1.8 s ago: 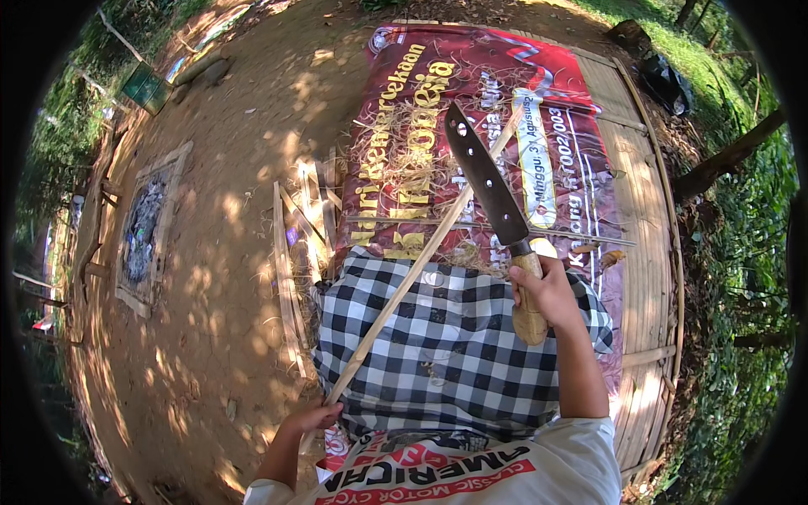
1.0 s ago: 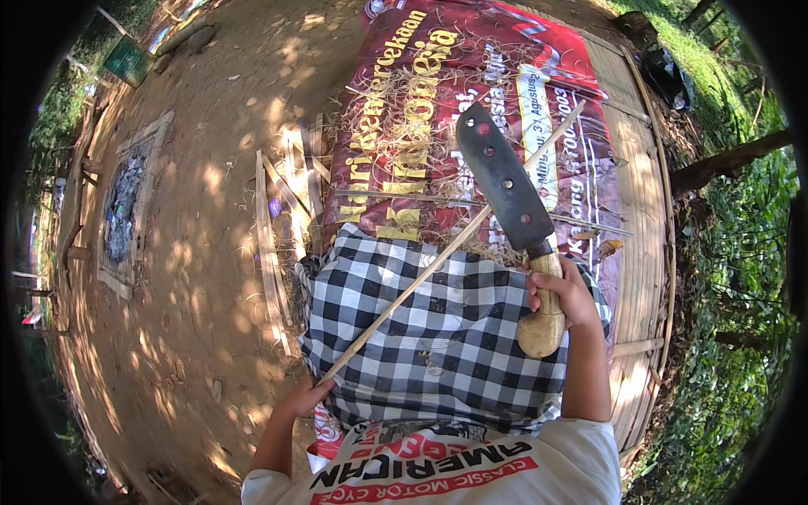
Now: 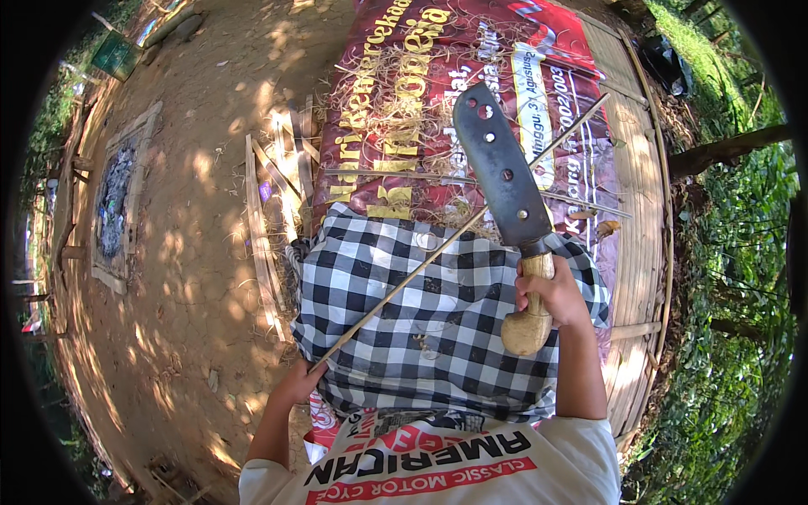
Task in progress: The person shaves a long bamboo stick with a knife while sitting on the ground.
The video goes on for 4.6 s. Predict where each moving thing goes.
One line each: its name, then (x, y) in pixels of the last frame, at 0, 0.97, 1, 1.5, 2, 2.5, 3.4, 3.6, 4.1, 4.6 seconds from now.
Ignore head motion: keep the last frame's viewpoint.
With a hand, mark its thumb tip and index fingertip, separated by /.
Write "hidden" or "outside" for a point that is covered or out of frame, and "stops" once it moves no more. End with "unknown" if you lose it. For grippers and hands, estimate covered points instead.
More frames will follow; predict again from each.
broad knife with holed blade and wooden handle: (513, 202) (475, 220) (488, 214) (479, 222) (502, 211) (443, 263) (414, 294) (417, 290) (490, 217) (439, 257)
long split bamboo stick: (457, 235) (453, 235) (455, 236) (454, 237) (455, 232) (453, 230) (453, 238) (454, 235) (450, 199) (446, 210)
left hand: (326, 366)/(321, 363) (325, 363)/(321, 357) (325, 363)/(321, 356) (325, 365)/(319, 359) (323, 364)/(314, 368) (323, 366)/(317, 374) (323, 365)/(316, 371) (324, 364)/(316, 375) (326, 345)/(319, 359) (333, 335)/(323, 347)
right hand: (520, 285)/(521, 273) (494, 302)/(494, 297) (493, 303)/(493, 297) (484, 313)/(485, 309) (500, 307)/(499, 300) (467, 336)/(467, 331) (452, 360)/(452, 358) (454, 361)/(452, 356) (484, 306)/(487, 302) (466, 337)/(464, 326)

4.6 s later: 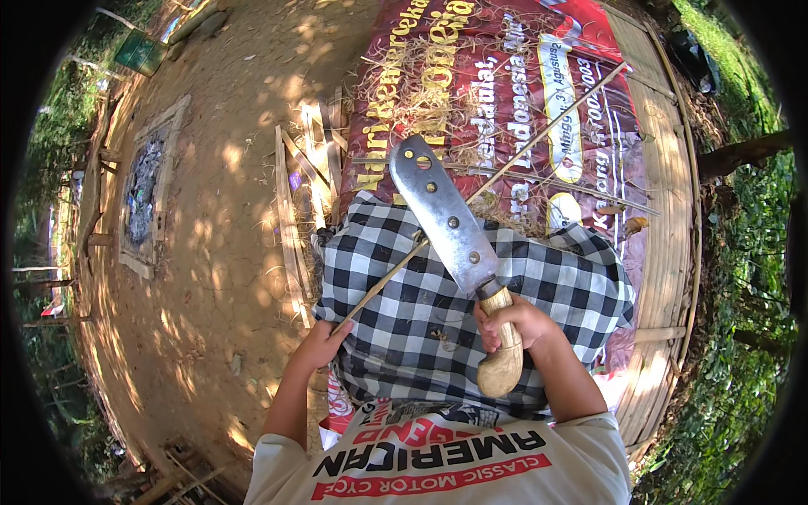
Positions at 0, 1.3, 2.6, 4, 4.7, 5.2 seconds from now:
broad knife with holed blade and wooden handle: (460, 246) (495, 209) (440, 258) (429, 267) (425, 269) (424, 274)
right hand: (484, 328)/(483, 317) (497, 301)/(496, 291) (474, 344)/(468, 332) (463, 354)/(460, 339) (462, 354)/(458, 342) (458, 353)/(456, 345)

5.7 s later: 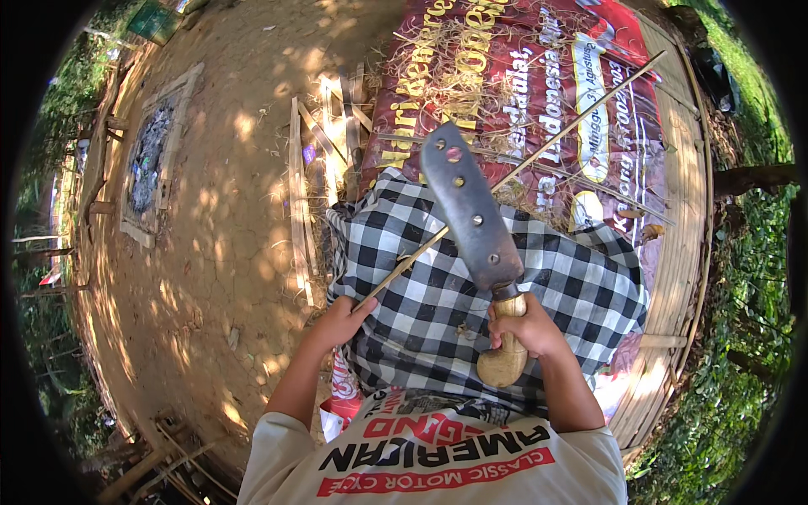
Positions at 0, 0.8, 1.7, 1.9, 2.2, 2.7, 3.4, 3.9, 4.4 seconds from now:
broad knife with holed blade and wooden handle: (482, 240) (449, 268) (453, 272) (462, 260) (447, 274) (478, 245) (445, 273) (454, 265) (516, 219)
long split bamboo stick: (502, 183) (503, 188) (498, 187) (498, 179) (499, 184) (498, 184) (499, 186) (501, 183) (488, 169)
right hand: (487, 333)/(488, 321) (479, 349)/(478, 335) (485, 358)/(478, 345) (486, 347)/(482, 335) (478, 348)/(477, 344) (491, 334)/(490, 323) (485, 343)/(483, 334) (485, 346)/(482, 338) (513, 317)/(514, 306)

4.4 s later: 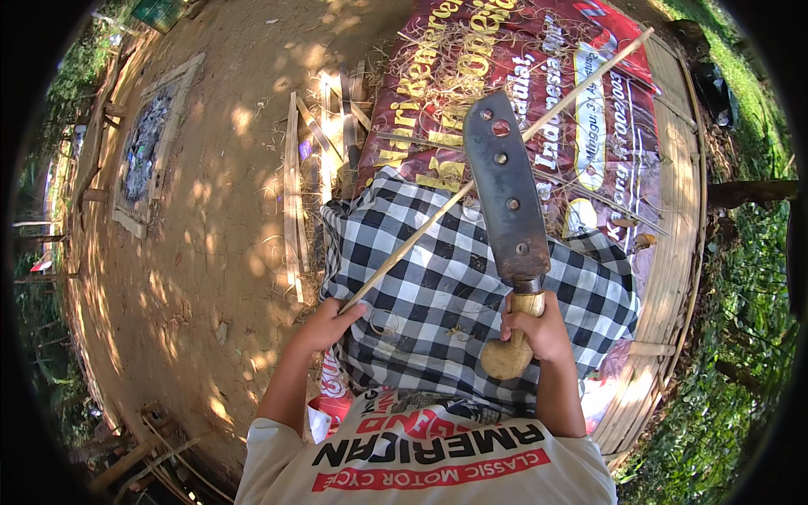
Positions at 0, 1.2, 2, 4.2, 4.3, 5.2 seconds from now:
broad knife with holed blade and wooden handle: (514, 222) (595, 248) (610, 241) (551, 201) (552, 197) (588, 181)
long split bamboo stick: (487, 172) (348, 145) (489, 226) (523, 223) (523, 223) (523, 211)
left hand: (367, 304)/(357, 318) (283, 310)/(264, 322) (357, 312)/(334, 314) stops
right hand: (508, 319)/(509, 309) (556, 333)/(561, 322) (567, 324)/(571, 313) (553, 292)/(557, 284) (558, 290)/(562, 283) (565, 282)/(568, 276)

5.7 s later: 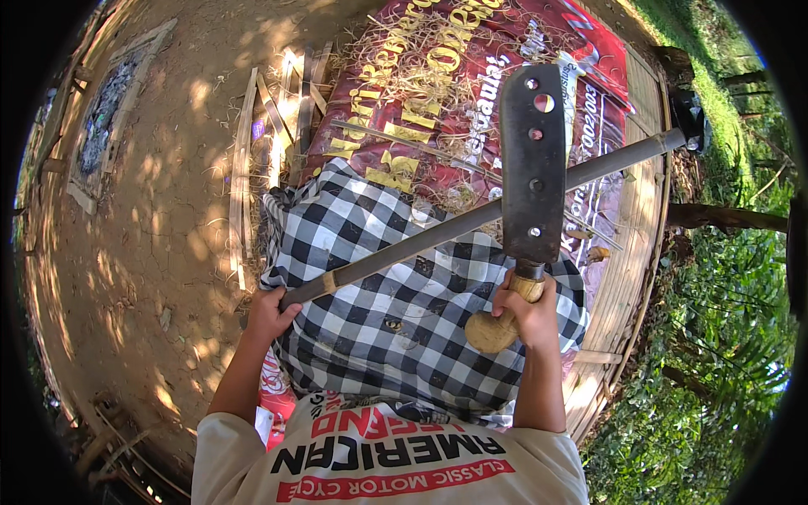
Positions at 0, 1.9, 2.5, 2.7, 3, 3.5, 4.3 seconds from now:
broad knife with holed blade and wooden handle: (533, 202) (503, 223) (516, 215) (386, 269) (433, 238) (427, 228) (546, 199)
long split bamboo stick: (473, 220) (465, 234) (459, 224) (471, 219) (452, 213) (453, 197) (440, 223)
right hand: (495, 300)/(498, 295) (476, 311)/(480, 308) (482, 315)/(484, 304) (439, 335)/(440, 332) (439, 329)/(443, 326) (431, 324)/(435, 321) (522, 269)/(524, 267)

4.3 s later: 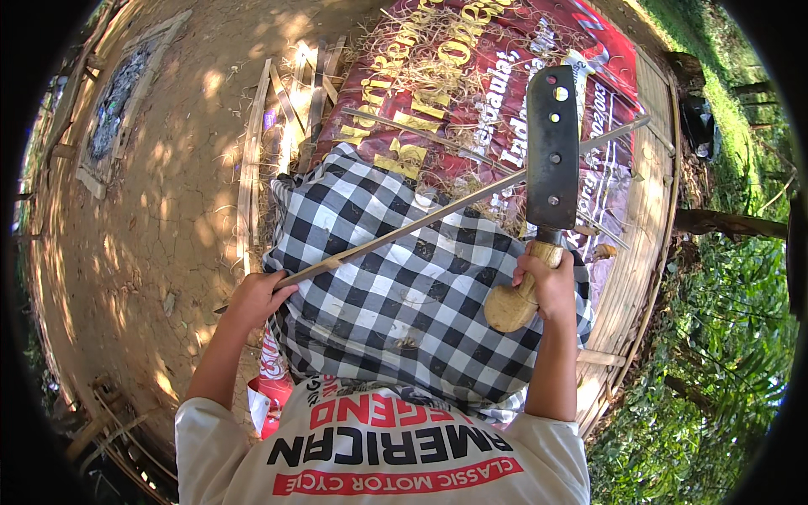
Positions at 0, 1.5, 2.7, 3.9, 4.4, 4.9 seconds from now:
broad knife with holed blade and wooden handle: (550, 187) (532, 199) (527, 207) (501, 220) (528, 202) (503, 208)
right hand: (526, 257)/(528, 255) (523, 280)/(525, 270) (541, 265)/(536, 270) (514, 278)/(512, 281) (523, 260)/(518, 266) (494, 274)/(492, 275)

